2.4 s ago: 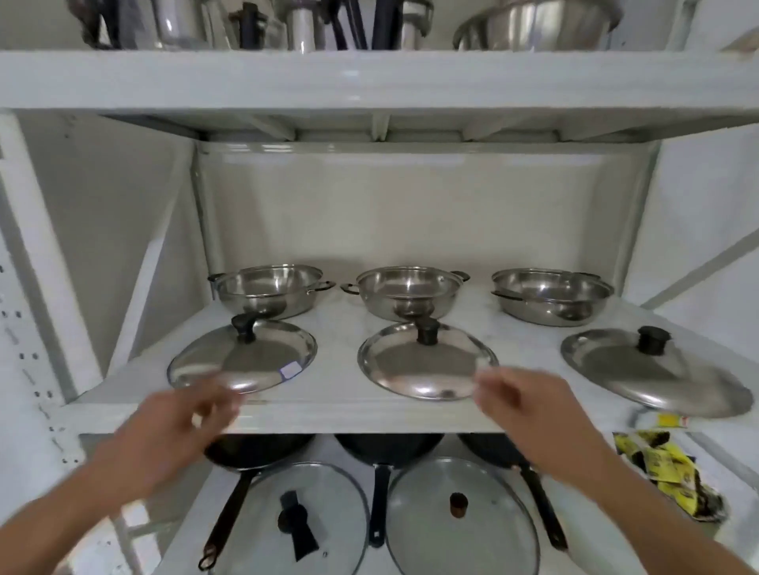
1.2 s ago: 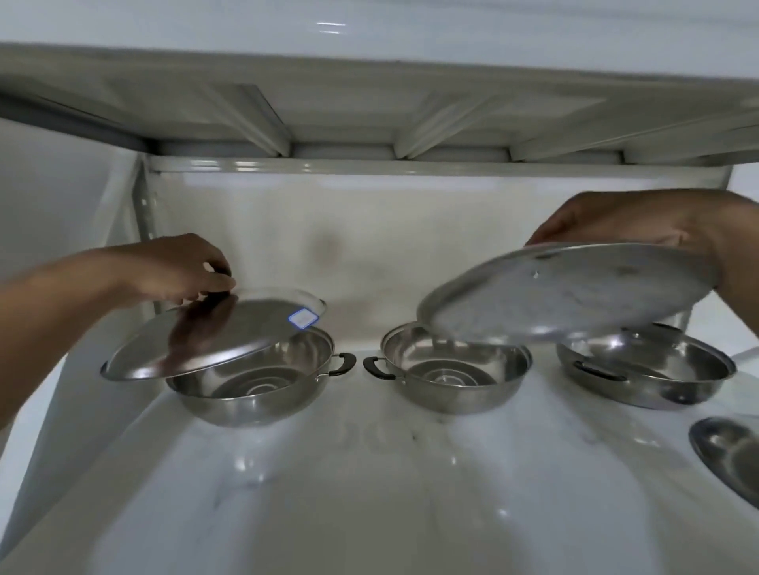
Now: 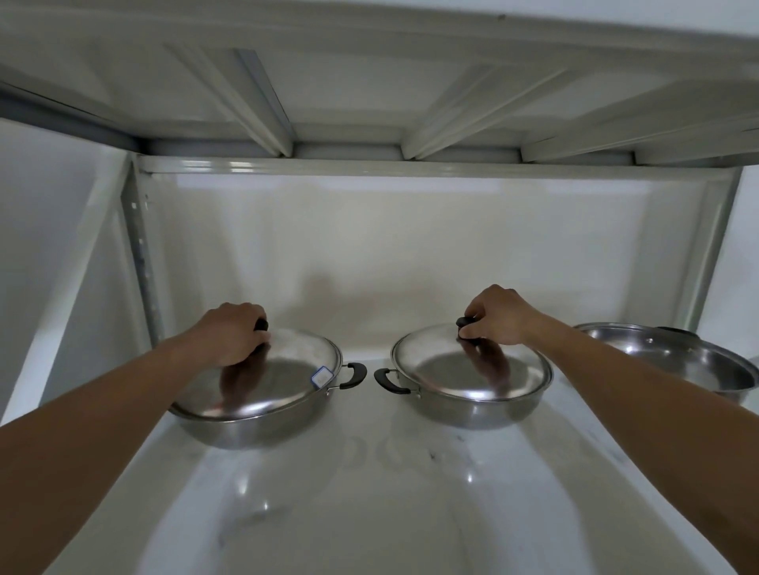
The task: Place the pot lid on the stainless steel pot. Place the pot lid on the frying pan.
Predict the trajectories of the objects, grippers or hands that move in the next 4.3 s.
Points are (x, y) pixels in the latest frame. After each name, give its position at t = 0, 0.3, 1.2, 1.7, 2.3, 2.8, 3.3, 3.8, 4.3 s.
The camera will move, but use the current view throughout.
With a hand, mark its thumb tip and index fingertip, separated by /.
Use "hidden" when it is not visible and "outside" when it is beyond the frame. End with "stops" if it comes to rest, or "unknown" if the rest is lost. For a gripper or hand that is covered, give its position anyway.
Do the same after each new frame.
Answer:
steel lid with black knob: outside outside outside outside (709, 332) (660, 354) (670, 356) (661, 353) (661, 353)
left hand: (266, 330)/(259, 327) (267, 332)/(257, 332) (525, 343)/(527, 360) (628, 382)/(636, 396) (619, 380)/(636, 395) (619, 378)/(632, 393) (620, 381)/(637, 395) (647, 378)/(671, 403) unknown
right hand: (460, 333)/(474, 335) (459, 335)/(468, 330) outside outside (734, 302)/(738, 301) (671, 330)/(677, 327) (667, 333)/(695, 332) (724, 317)/(715, 299) outside

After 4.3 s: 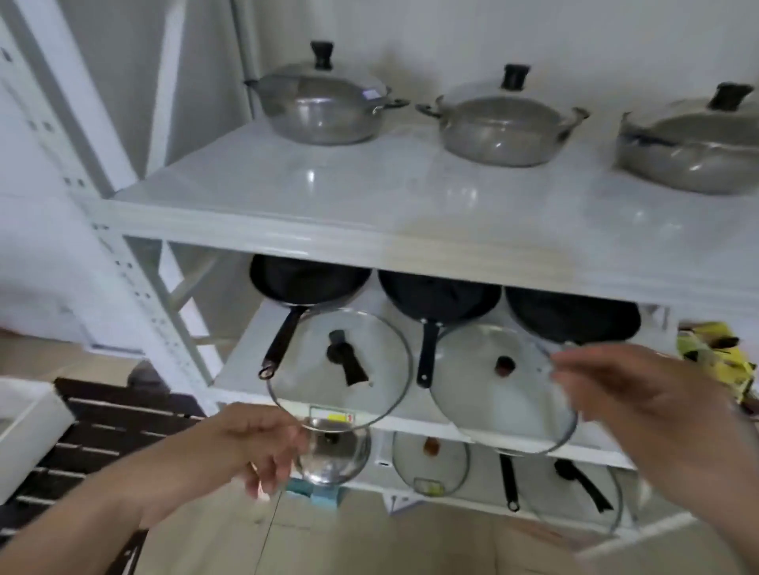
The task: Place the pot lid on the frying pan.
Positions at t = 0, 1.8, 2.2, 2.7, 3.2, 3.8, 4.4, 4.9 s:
glass lid with black stand handle: (340, 368) (329, 306) (316, 271) (312, 268) (320, 266) (322, 265) (303, 258) (303, 258)
left hand: (298, 445)/(303, 462) (261, 337)/(265, 351) (263, 347)/(274, 356) (264, 349)/(274, 358) (265, 349)/(274, 357) (267, 350)/(274, 358) (243, 365)/(250, 362) (431, 359)/(438, 380)
right hand: (558, 368)/(555, 362) (354, 281)/(343, 289) (315, 250)/(310, 254) (308, 250)/(302, 254) (314, 248)/(306, 252) (311, 250)/(305, 255) (472, 310)/(464, 316) (494, 364)/(507, 360)

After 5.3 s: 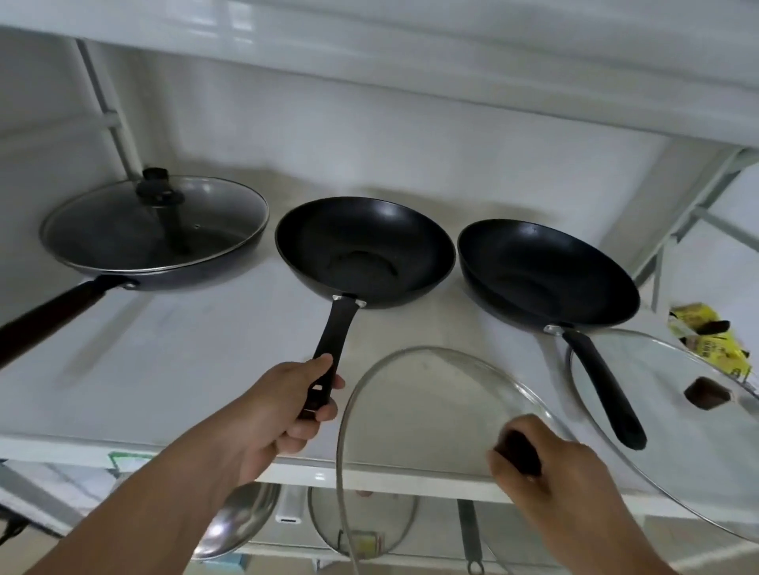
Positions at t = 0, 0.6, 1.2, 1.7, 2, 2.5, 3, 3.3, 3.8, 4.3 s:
glass lid with brown knob: (463, 468) (396, 260) (366, 248) stops
glass lid with dark brown knob: (688, 421) (688, 421) (688, 421) (688, 421) (688, 421) (688, 421) (685, 437) (715, 475) outside (559, 271)
left hand: (328, 358)/(340, 389) (325, 354)/(343, 385) (327, 355)/(342, 384) (327, 352)/(341, 382) (319, 348)/(342, 380) (513, 437)/(539, 460) (633, 397)/(641, 420) (626, 399)/(639, 423) (623, 400)/(637, 422) (618, 399)/(629, 417)
right hand: (485, 467)/(504, 466) (391, 214)/(408, 227) (356, 210)/(375, 212) (357, 213)/(379, 213) (373, 215)/(390, 201) (723, 386)/(715, 388) (686, 388)/(706, 394) (718, 420)/(736, 428) outside (561, 237)/(575, 243)

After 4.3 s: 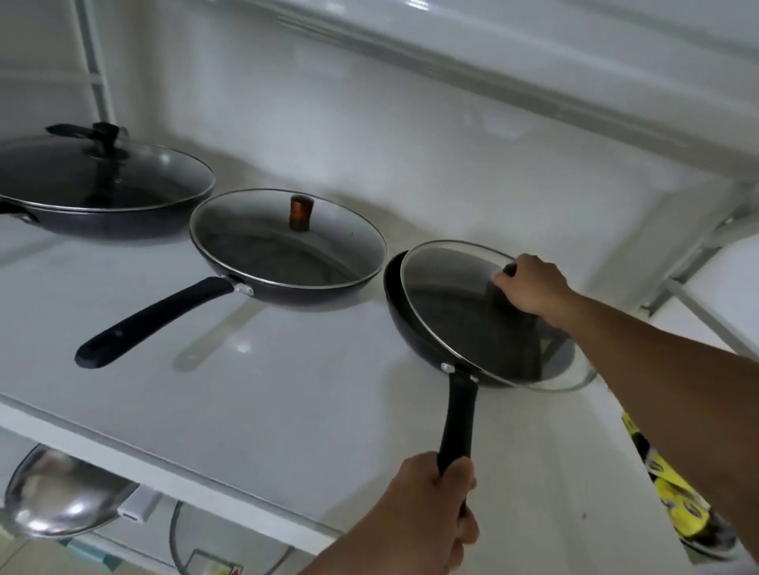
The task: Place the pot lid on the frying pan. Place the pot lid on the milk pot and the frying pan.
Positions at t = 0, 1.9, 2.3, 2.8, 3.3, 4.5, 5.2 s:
glass lid with dark brown knob: (498, 315) (194, 329) hidden hidden hidden hidden hidden
small steel lid with black knob: (68, 492) (68, 492) (68, 492) (97, 477) (15, 485) (144, 349) (152, 346)
glass lid with gold crown knob: (225, 543) (225, 543) (225, 543) (224, 525) (206, 548) (226, 389) (225, 390)
left hand: (464, 456)/(472, 482) outside (22, 487)/(41, 463) (84, 466)/(105, 436) (3, 477)/(20, 453) (124, 340)/(123, 327) (127, 342)/(127, 330)
right hand: (492, 272)/(510, 284) outside (211, 500)/(237, 486) (211, 515)/(225, 507) (191, 546)/(226, 514) (224, 371)/(248, 362) (221, 374)/(238, 368)

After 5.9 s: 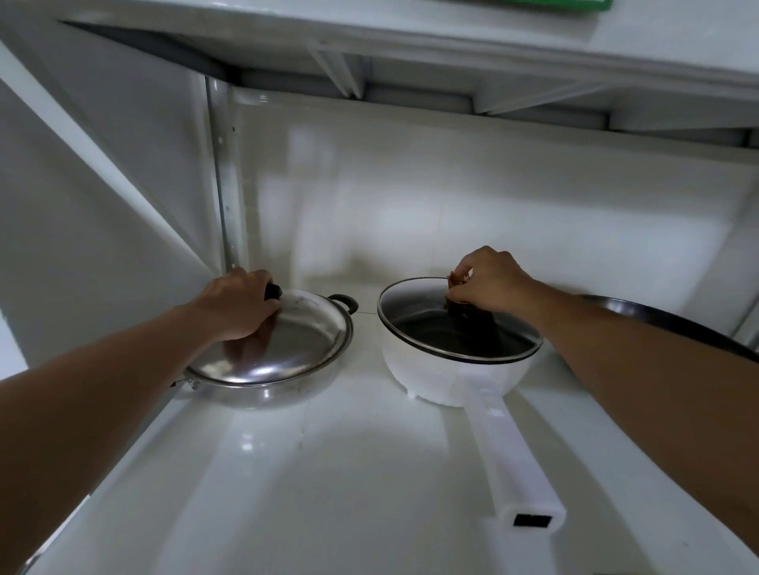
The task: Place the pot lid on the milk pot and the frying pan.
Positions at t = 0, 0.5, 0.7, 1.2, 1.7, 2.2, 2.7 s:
small steel lid with black knob: (270, 337) (277, 320) stops
glass lid with long black handle: outside outside outside outside outside outside (671, 347)
left hand: (275, 299)/(264, 288) (357, 259)/(352, 247) outside/(746, 438) outside outside outside outside
right hand: (449, 295)/(458, 289) (711, 288)/(697, 265) outside outside outside outside (702, 310)/(708, 310)

